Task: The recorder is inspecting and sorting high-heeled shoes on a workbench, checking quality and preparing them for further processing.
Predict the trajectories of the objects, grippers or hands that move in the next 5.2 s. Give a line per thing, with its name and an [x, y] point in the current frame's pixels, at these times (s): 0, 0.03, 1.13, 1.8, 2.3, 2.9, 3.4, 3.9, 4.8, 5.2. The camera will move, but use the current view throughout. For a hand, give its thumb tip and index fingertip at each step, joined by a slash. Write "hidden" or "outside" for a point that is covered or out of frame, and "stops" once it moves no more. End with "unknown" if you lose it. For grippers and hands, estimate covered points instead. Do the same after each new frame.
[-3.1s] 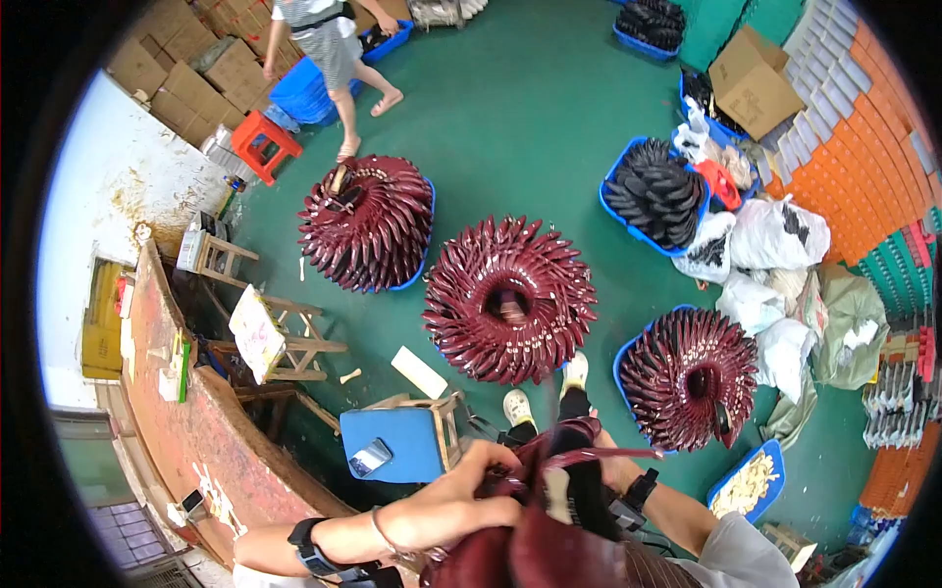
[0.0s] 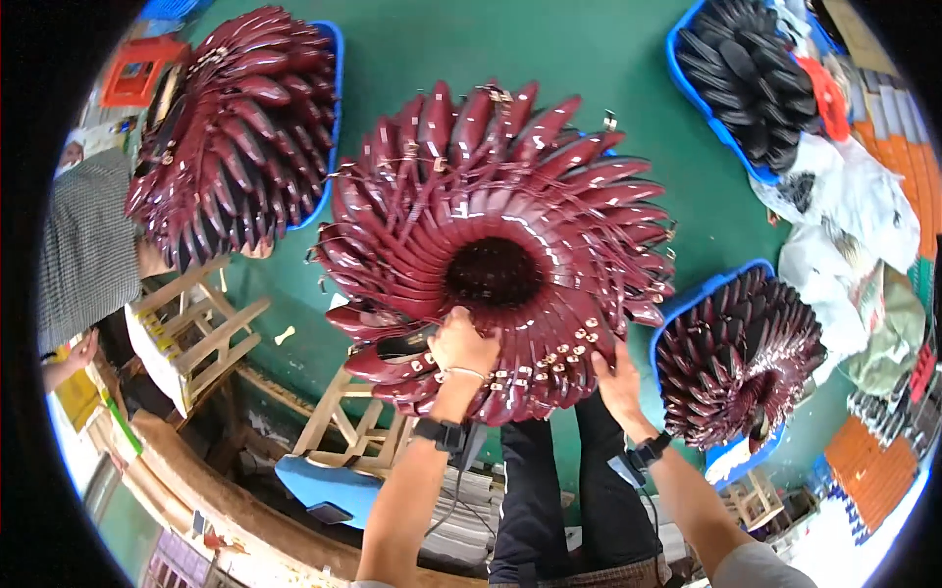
left hand: [497, 330]/[466, 316] [494, 329]/[465, 313] [558, 487]/[543, 448] [695, 441]/[694, 420] [671, 488]/[660, 483] [615, 497]/[610, 486] [676, 517]/[670, 507] [665, 553]/[649, 553] outside outside
right hand: [596, 354]/[611, 336] [596, 354]/[610, 336] [574, 493]/[584, 461] [589, 557]/[572, 551] [608, 557]/[598, 548] [618, 550]/[609, 546] [681, 551]/[673, 546] [718, 536]/[715, 534] outside outside

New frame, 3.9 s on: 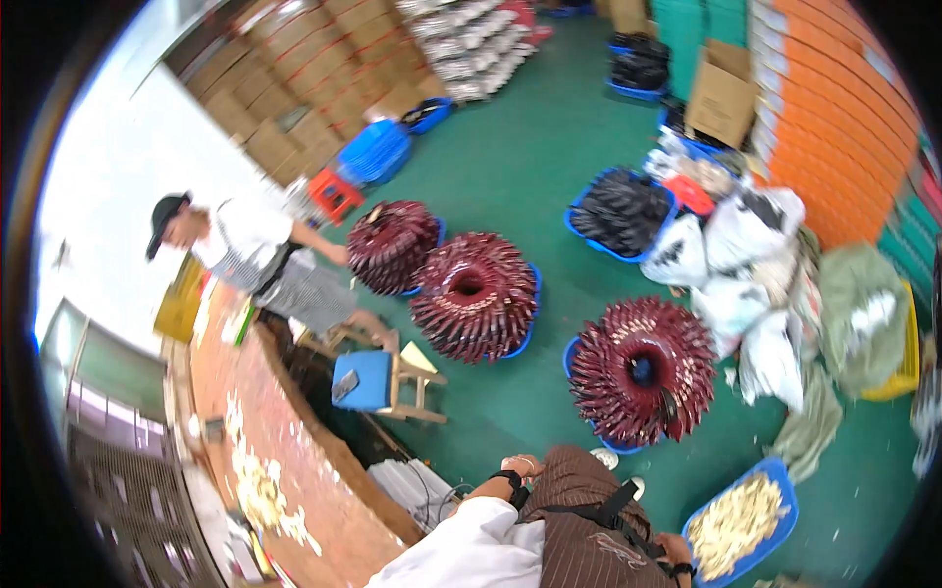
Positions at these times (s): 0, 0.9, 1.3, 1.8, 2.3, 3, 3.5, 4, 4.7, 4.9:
left hand: [542, 475]/[530, 481] [713, 468]/[695, 482] [722, 484]/[696, 503] [717, 532]/[699, 523] [724, 569]/[726, 567] outside outside unknown
right hand: [657, 539]/[655, 541] [722, 463]/[719, 469] [736, 479]/[717, 486] [720, 543]/[722, 535] unknown

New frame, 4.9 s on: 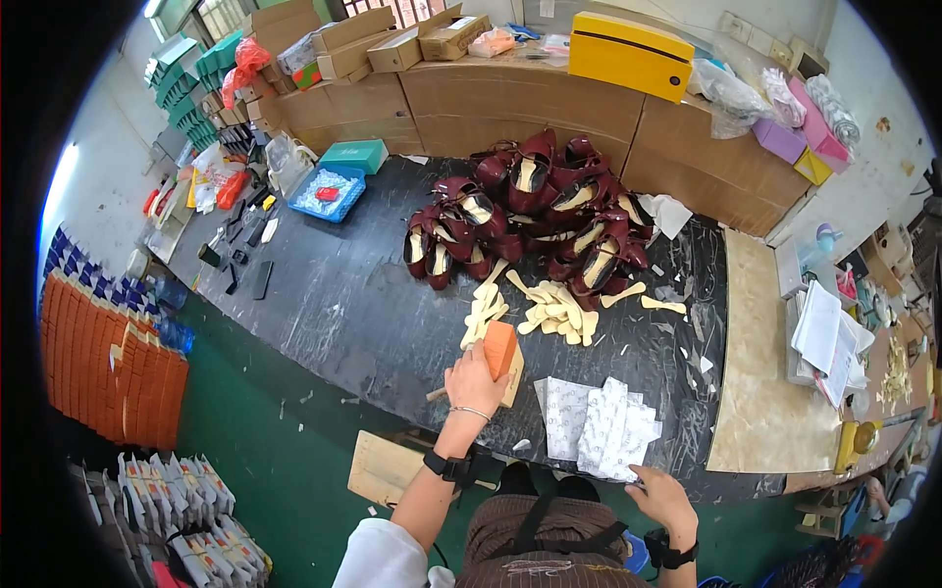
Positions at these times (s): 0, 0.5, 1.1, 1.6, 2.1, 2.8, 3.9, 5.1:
orange and tan box: [502, 362] [470, 372] [340, 330] [332, 321] [322, 324] stops
burgundy patent shoe: [530, 172] [530, 172] [530, 172] [532, 169] [545, 200] [432, 297] [437, 327] hidden
burgundy patent shoe: [473, 206] [473, 206] [473, 206] [473, 206] [462, 209] [452, 297] hidden hidden
burgundy patent shoe: hidden hidden hidden hidden hidden [463, 190] [408, 309] [405, 307]
burgundy patent shoe: hidden hidden hidden hidden hidden hidden [477, 204] [423, 312]
left hand: [509, 380]/[479, 344] [452, 374]/[437, 346] [320, 333]/[316, 310] [312, 302]/[297, 280] [478, 240]/[481, 239] [445, 354]/[445, 339] [411, 355]/[424, 362] [432, 365]/[418, 358]
right hand: [629, 491]/[635, 471] [618, 466]/[623, 446] [537, 350]/[539, 332] [540, 193]/[545, 212] [557, 253]/[552, 242] [460, 329]/[466, 324] [426, 374]/[432, 365] [433, 327]/[428, 319]

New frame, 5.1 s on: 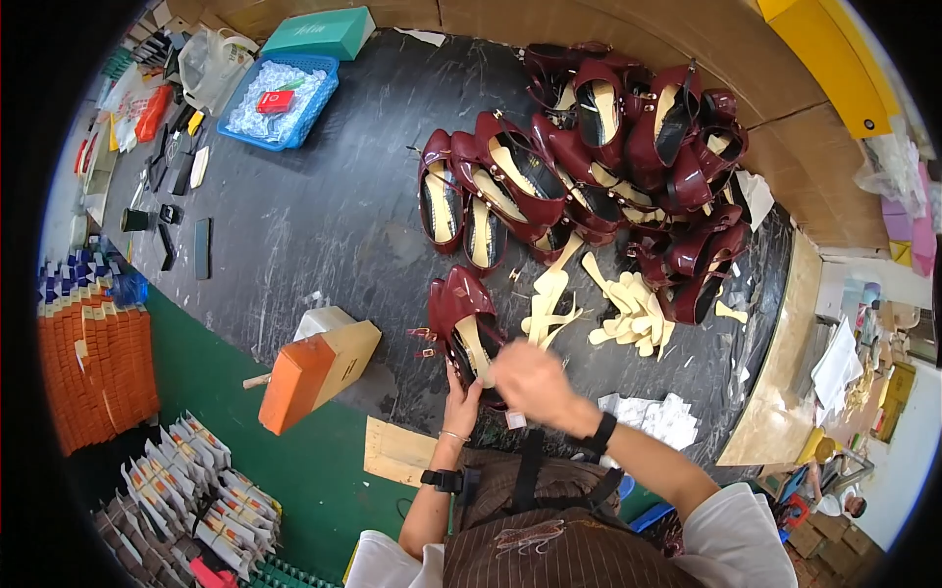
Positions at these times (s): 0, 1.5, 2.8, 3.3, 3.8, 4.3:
burgundy patent shoe: [474, 331] [468, 334] [435, 341] hidden hidden hidden
burgundy patent shoe: [520, 166] [485, 184] [422, 350] hidden hidden hidden
burgundy patent shoe: [489, 188] hidden [405, 360] [403, 331] stops
burgundy patent shoe: [439, 191] [439, 191] [484, 177] [490, 236] [508, 342] [508, 342]
burgundy patent shoe: [578, 188] [578, 188] [578, 188] [578, 188] [577, 181] [553, 258]
left hand: [477, 380]/[449, 357] [465, 361]/[478, 360] [459, 402]/[449, 383] [434, 384]/[425, 359] [429, 380]/[420, 363] [432, 378]/[411, 347]
right hand: [502, 374]/[494, 362] [517, 269]/[522, 263] [485, 266]/[484, 260] [505, 320]/[494, 299] [596, 253]/[612, 214] [543, 345]/[558, 346]

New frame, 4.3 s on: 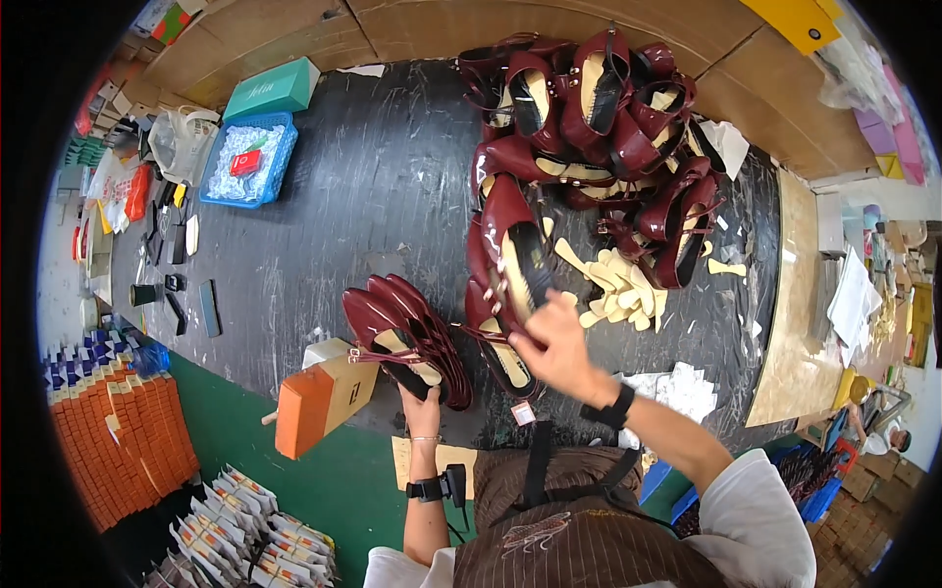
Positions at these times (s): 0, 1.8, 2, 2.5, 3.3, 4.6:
burgundy patent shoe: [515, 253] [486, 335] stops
burgundy patent shoe: [595, 90] [603, 82] [589, 159] [561, 305] [540, 311] [579, 310]
burgundy patent shoe: [686, 235] [686, 235] [686, 235] [686, 235] [715, 313] [724, 341]
burgundy patent shoe: hidden hidden hidden [663, 199] [663, 199] [778, 294]
burgundy patent shoe: hidden hidden hidden hidden [685, 217] [734, 269]
left hand: [435, 389]/[410, 364] [486, 376]/[476, 373] [489, 386]/[477, 399] [560, 352]/[533, 344] [527, 367]/[504, 335] [580, 365]/[585, 324]
right hand: [520, 338]/[535, 337] [584, 146]/[592, 128] [585, 261]/[597, 257] [644, 313]/[660, 301] [679, 315]/[700, 306] [772, 352]/[774, 342]

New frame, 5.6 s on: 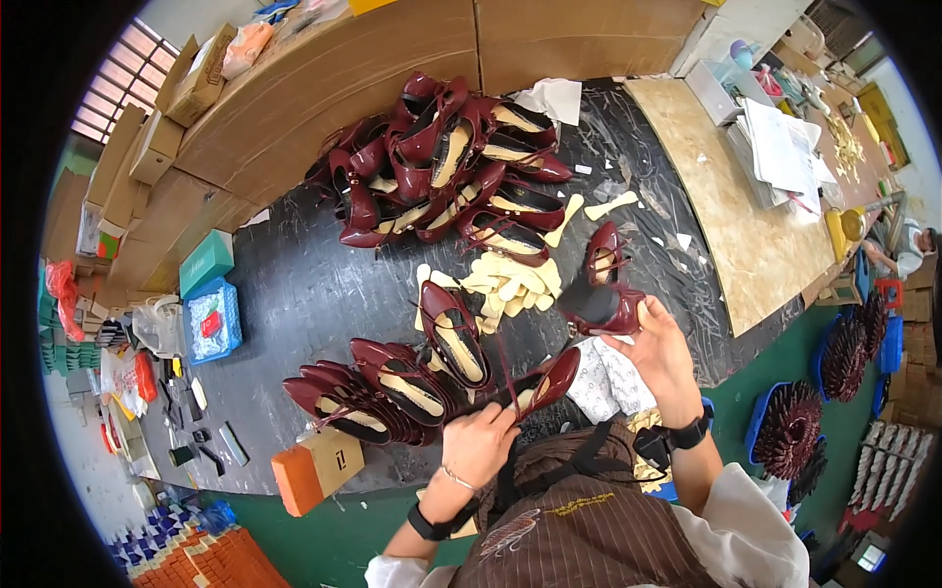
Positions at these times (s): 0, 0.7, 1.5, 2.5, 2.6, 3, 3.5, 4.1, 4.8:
burgundy patent shoe: [603, 309] [565, 323] [555, 327] [525, 373] [517, 382] [518, 381] [518, 391] [616, 255] [609, 264]
burgundy patent shoe: [533, 390] [545, 403] [514, 404] [519, 438] [518, 456] [520, 464] [516, 481] [480, 473] [430, 295]
left hand: [519, 433]/[509, 427] [539, 449]/[545, 419] [506, 441]/[496, 407] [530, 434]/[519, 422] [520, 432]/[513, 424] [510, 441]/[516, 441] [530, 450]/[538, 448] [498, 469]/[476, 471] [482, 363]/[463, 351]
right hand: [643, 306]/[637, 301] [612, 339]/[602, 325] [622, 368]/[611, 358] [599, 386]/[586, 386] [592, 392]/[579, 392] [590, 395]/[575, 393] [585, 405]/[557, 389] [601, 302]/[604, 297] [593, 313]/[588, 294]

